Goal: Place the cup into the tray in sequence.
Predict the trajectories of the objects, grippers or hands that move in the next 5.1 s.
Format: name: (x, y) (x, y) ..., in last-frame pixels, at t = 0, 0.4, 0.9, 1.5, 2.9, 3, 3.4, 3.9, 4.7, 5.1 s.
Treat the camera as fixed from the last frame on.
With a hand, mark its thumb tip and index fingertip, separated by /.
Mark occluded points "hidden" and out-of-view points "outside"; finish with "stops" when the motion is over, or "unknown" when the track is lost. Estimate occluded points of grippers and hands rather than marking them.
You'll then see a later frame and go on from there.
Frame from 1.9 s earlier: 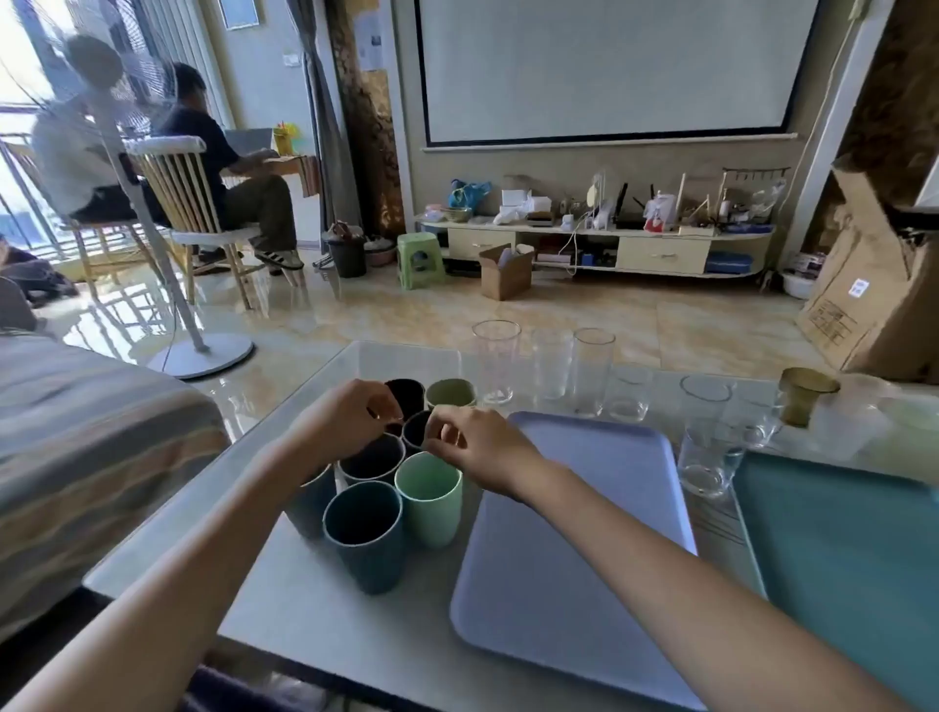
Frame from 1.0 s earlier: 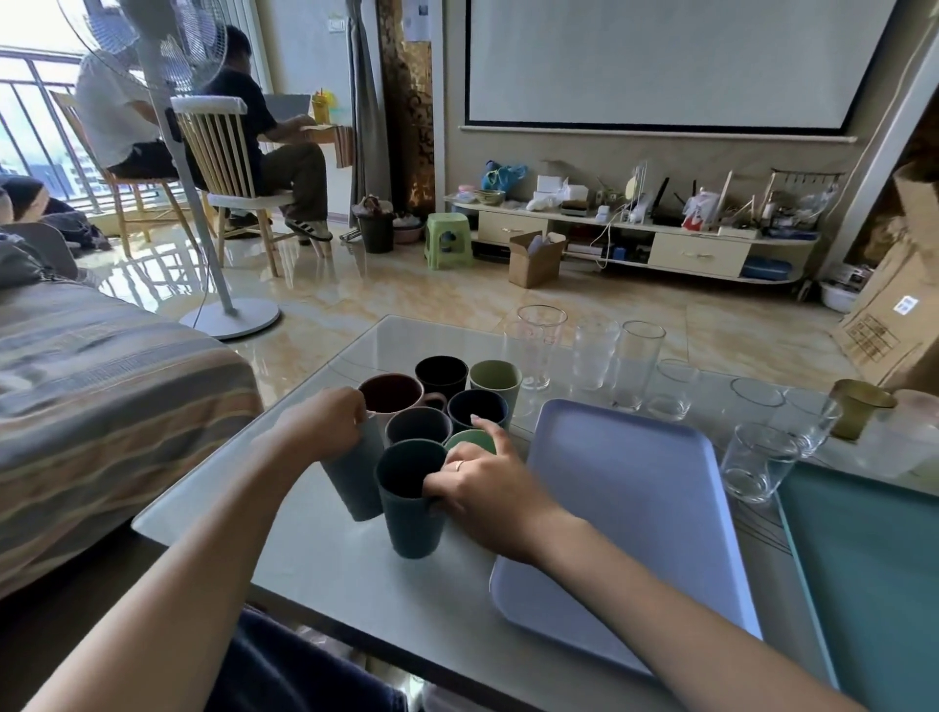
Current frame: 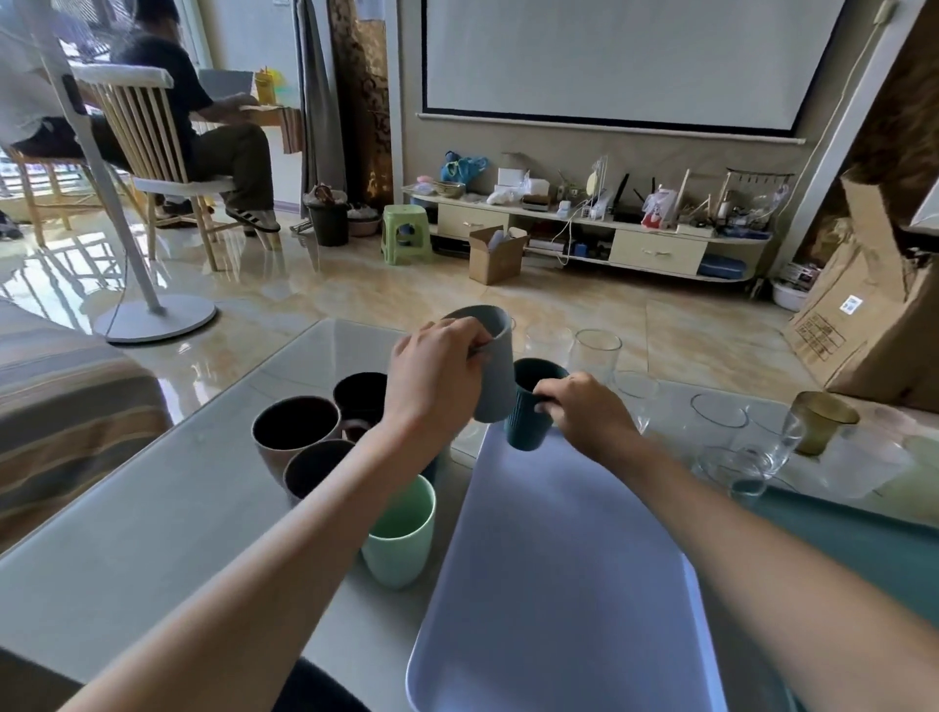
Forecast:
light gray-blue cup: (489, 363) (480, 398) (522, 435) (516, 451) (518, 443) stops
navy ribbed cup: (433, 467) (433, 467) (433, 467) (433, 467) (433, 467) (433, 467) (397, 462) (407, 447) (515, 531) (499, 515)
dark gray cup: (317, 471) (317, 471) (317, 471) (317, 471) (317, 471) (317, 471) (325, 494) (332, 447) (437, 406) (449, 418)
left hand: (477, 349)/(484, 335) (468, 380)/(481, 371) (511, 437)/(528, 422) (396, 445)/(425, 438) (319, 439)/(341, 440) (322, 441)/(341, 442) (328, 433)/(339, 431) (332, 389)/(330, 393) (408, 347)/(407, 353) (422, 360)/(422, 372)
right hand: (544, 402)/(537, 396) (521, 407)/(516, 397) (488, 477)/(522, 426) (493, 487)/(523, 442) (418, 432)/(409, 409) (430, 435)/(410, 412) (459, 442)/(425, 456) (451, 450)/(430, 444) (549, 555)/(522, 532) (514, 544)/(500, 508)

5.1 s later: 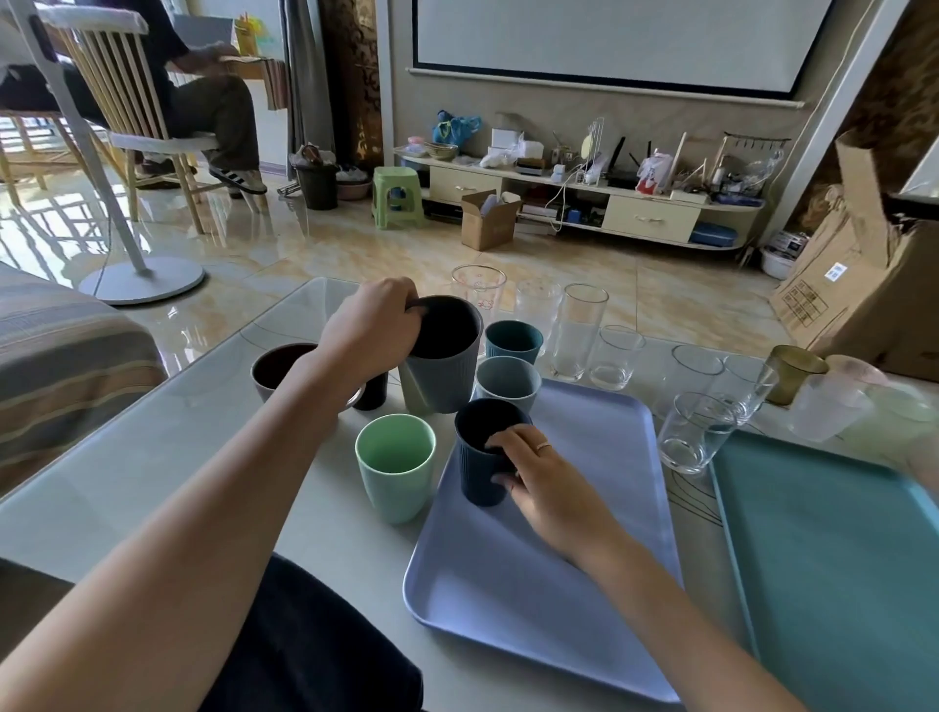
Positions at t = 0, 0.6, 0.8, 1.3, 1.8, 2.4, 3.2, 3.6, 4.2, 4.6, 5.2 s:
dark gray cup: (442, 352) (569, 361) (633, 442) (520, 528) (480, 525) stops
olive green cup: (419, 346) (419, 346) (419, 346) (419, 346) (419, 346) (419, 346) (423, 366) (433, 363) (594, 328) (567, 371) (573, 349)
black cup: (371, 388) (371, 388) (371, 388) (371, 388) (371, 388) (371, 388) (374, 373) (384, 382) (436, 284) (470, 290) (521, 302)
left hand: (416, 303)/(415, 315) (493, 300)/(499, 324) (488, 374)/(497, 375) (507, 383)/(483, 398) (497, 370)/(486, 384) (349, 359)/(378, 354) (367, 364)/(382, 360) (375, 362)/(393, 358) (414, 274)/(427, 252) (456, 284)/(469, 267) (507, 299)/(518, 282)
right hand: (502, 475)/(489, 444) (521, 405)/(569, 365) (575, 484)/(616, 442) (486, 590)/(517, 511) (457, 583)/(483, 503) (559, 546)/(536, 493) (437, 370)/(422, 369) (458, 352)/(437, 348) (615, 344)/(607, 332) (587, 370)/(576, 367) (514, 363)/(548, 297)

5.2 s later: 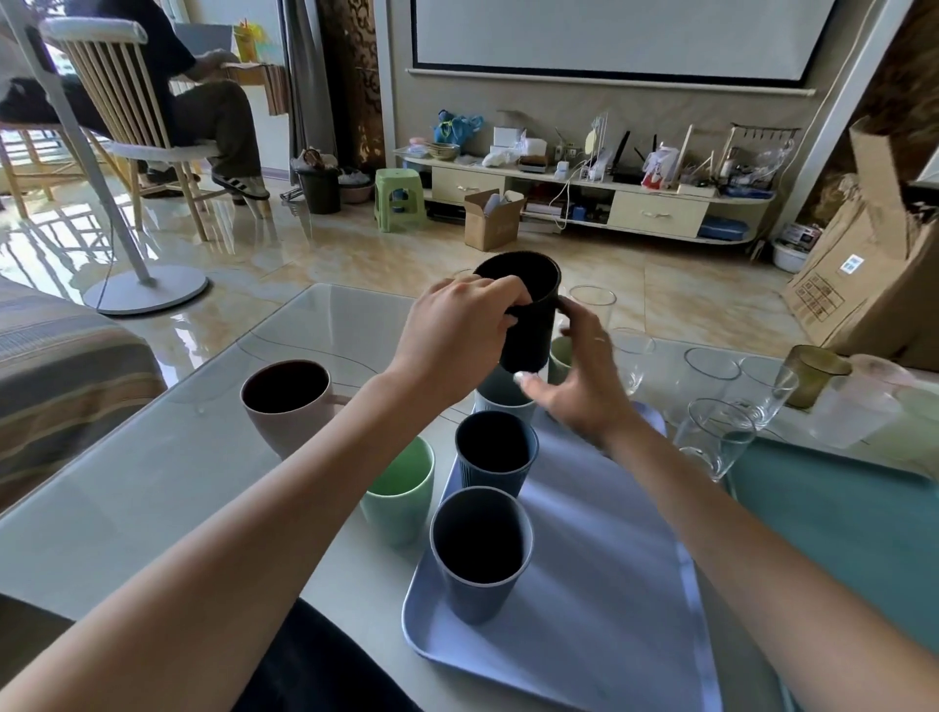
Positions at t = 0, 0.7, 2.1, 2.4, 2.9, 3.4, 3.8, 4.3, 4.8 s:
black cup: (521, 311) (588, 402) (582, 407) stops
mint green cup: (399, 492) (399, 492) (419, 379) (470, 345) (612, 443) (580, 476) stops
pink mug with handle: (289, 407) (289, 407) (289, 407) (289, 407) (289, 407) (289, 407) (289, 407) (291, 433) (283, 410)
left hand: (507, 307)/(518, 288) (382, 431)/(404, 412) (381, 334)/(401, 332) (437, 300)/(447, 298) (477, 420)/(464, 427) (462, 420)/(471, 430) (482, 404)/(462, 424) (312, 396)/(313, 385) (297, 380)/(298, 397)
right hand: (516, 374)/(551, 302) (558, 429)/(594, 392) (560, 408)/(577, 339) (432, 393)/(483, 296) (577, 480)/(636, 404) (547, 508)/(596, 437) (546, 514)/(622, 422) (502, 402)/(516, 363) (341, 394)/(358, 368)

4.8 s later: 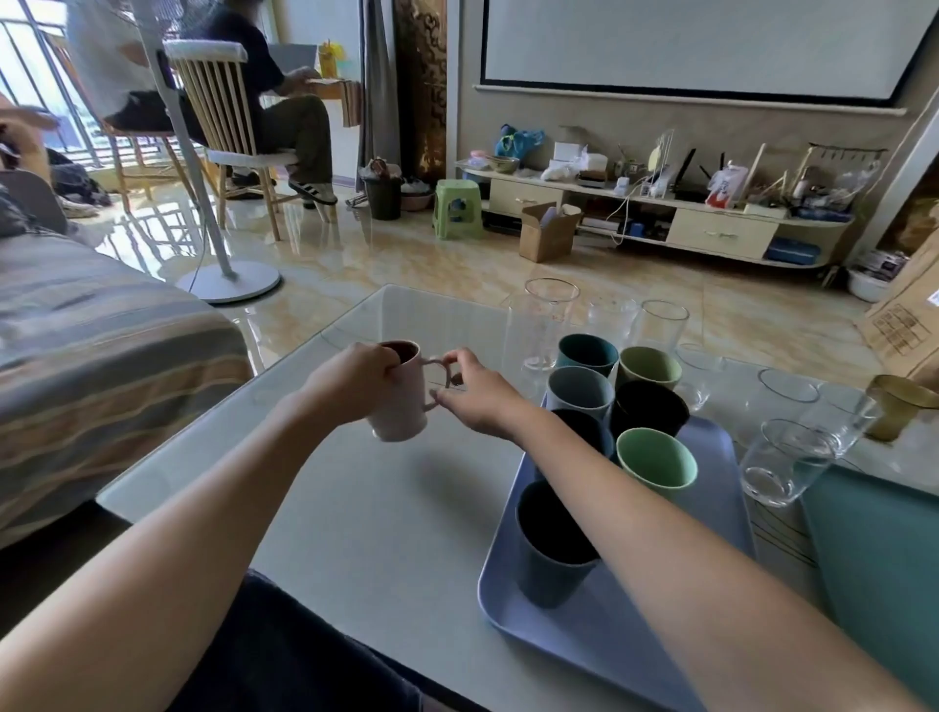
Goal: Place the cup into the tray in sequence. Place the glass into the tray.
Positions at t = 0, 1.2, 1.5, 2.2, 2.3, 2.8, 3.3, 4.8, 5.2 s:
dark gray cup: (555, 543) (555, 543) (555, 543) (536, 530) (535, 530) stops
pink mug with handle: (396, 391) (694, 586) (668, 581) (641, 565) stops
clear straight glass: (528, 341) (528, 341) (528, 341) (528, 341) (528, 341) (528, 341) (528, 341) (722, 385) (715, 387)
left hand: (391, 369)/(390, 384) (565, 495)/(570, 474) (543, 479)/(541, 470) (512, 475)/(524, 474) (514, 478)/(525, 475) (537, 386)/(529, 387) (532, 340)/(527, 317) (649, 394)/(656, 373) (648, 393)/(654, 375)
right hand: (431, 384)/(443, 362) (745, 559)/(737, 599) (713, 557)/(712, 598) (694, 550)/(685, 625) (695, 552)/(687, 630) (754, 468)/(746, 521) (675, 327)/(676, 315) (693, 383)/(741, 360) (682, 384)/(739, 358)

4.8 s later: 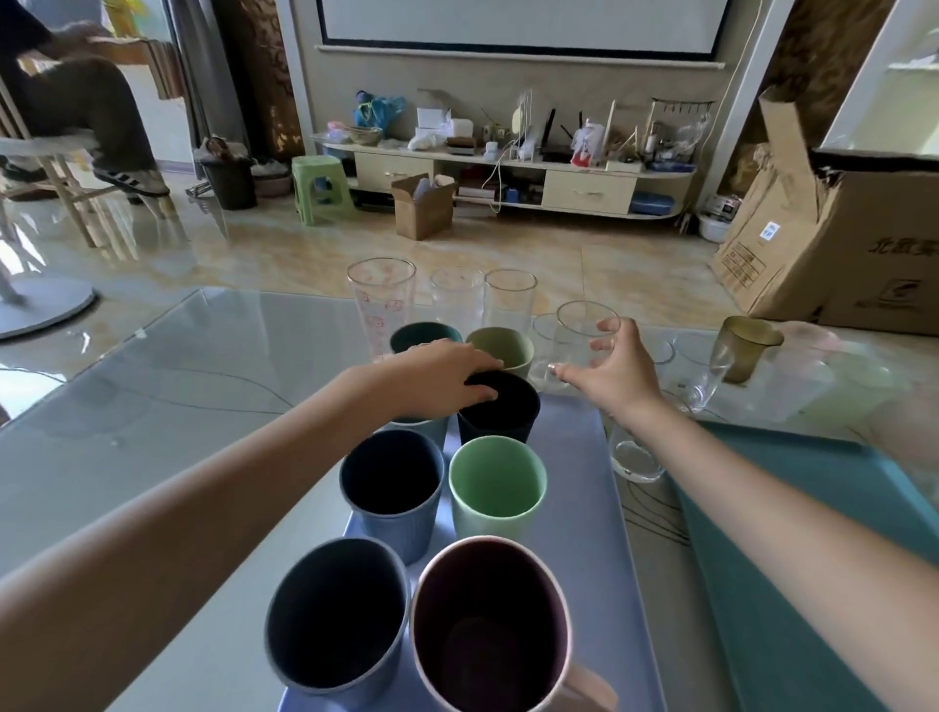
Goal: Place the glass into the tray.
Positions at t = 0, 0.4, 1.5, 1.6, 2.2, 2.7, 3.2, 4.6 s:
clear straight glass: (580, 357) (572, 360) (579, 332) stops
pink patterned tall glass: (383, 305) (383, 305) (375, 298) (379, 272) (595, 293) (589, 408) (584, 425) (597, 420)
left hand: (497, 385)/(506, 356) (494, 384)/(504, 359) (369, 292)/(360, 290) (371, 263)/(361, 260) (531, 301)/(520, 216) (503, 446)/(519, 406) (495, 446)/(522, 409) (474, 324)/(480, 272)
right hand: (547, 361)/(595, 325) (535, 364)/(593, 323) (361, 315)/(395, 228) (353, 292)/(396, 205) (551, 333)/(644, 184) (553, 432)/(624, 334) (549, 446)/(623, 355) (486, 314)/(503, 264)

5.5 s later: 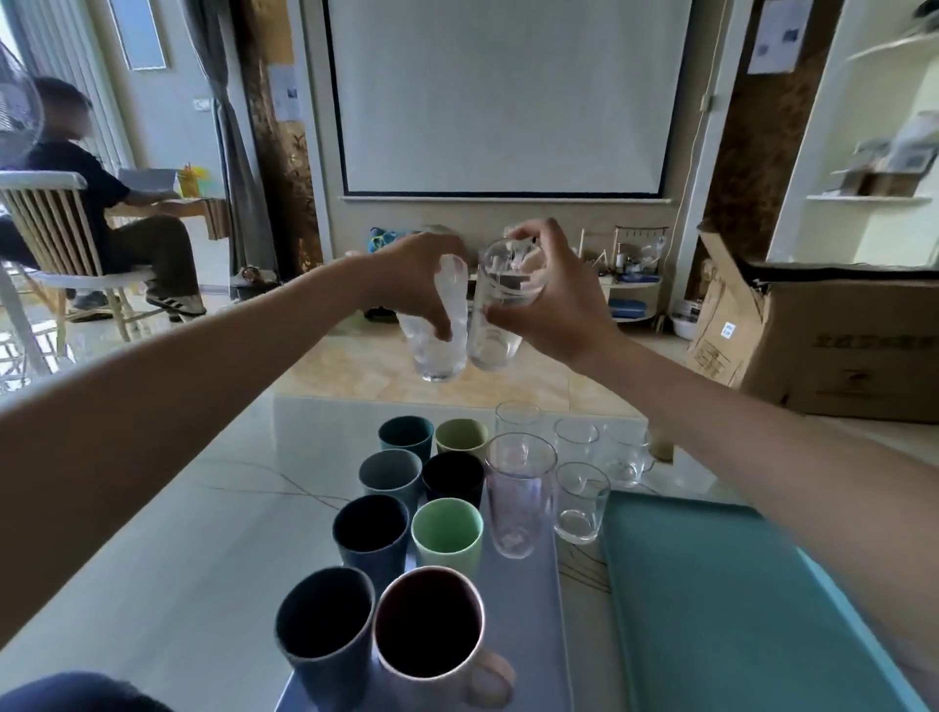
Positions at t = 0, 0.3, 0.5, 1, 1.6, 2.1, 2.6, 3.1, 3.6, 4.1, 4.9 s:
frosted textured glass: (436, 320) (508, 392) (526, 491) (532, 594) (524, 646) (522, 645) (522, 645) (522, 645) (522, 645) (534, 648) (537, 656)
tall clear glass: (503, 304) (599, 385) (615, 484) (597, 535) (581, 545) (550, 540) (530, 541) (522, 535) stops
left hand: (458, 334)/(471, 267) (528, 415)/(556, 322) (555, 501)/(577, 409) (562, 608)/(566, 516) (540, 683)/(573, 594) (564, 605)/(518, 580) (483, 518)/(502, 503) (487, 523)/(485, 515) (450, 533)/(467, 523) (460, 543)/(475, 542) (424, 566)/(460, 574)
right hand: (485, 310)/(514, 241) (560, 383)/(591, 296) (585, 466)/(610, 385) (565, 517)/(590, 451) (547, 537)/(573, 467) (524, 545)/(553, 477) (510, 545)/(541, 474) (499, 547)/(534, 480) (585, 641)/(545, 552) (536, 693)/(510, 568) (557, 700)/(523, 570)

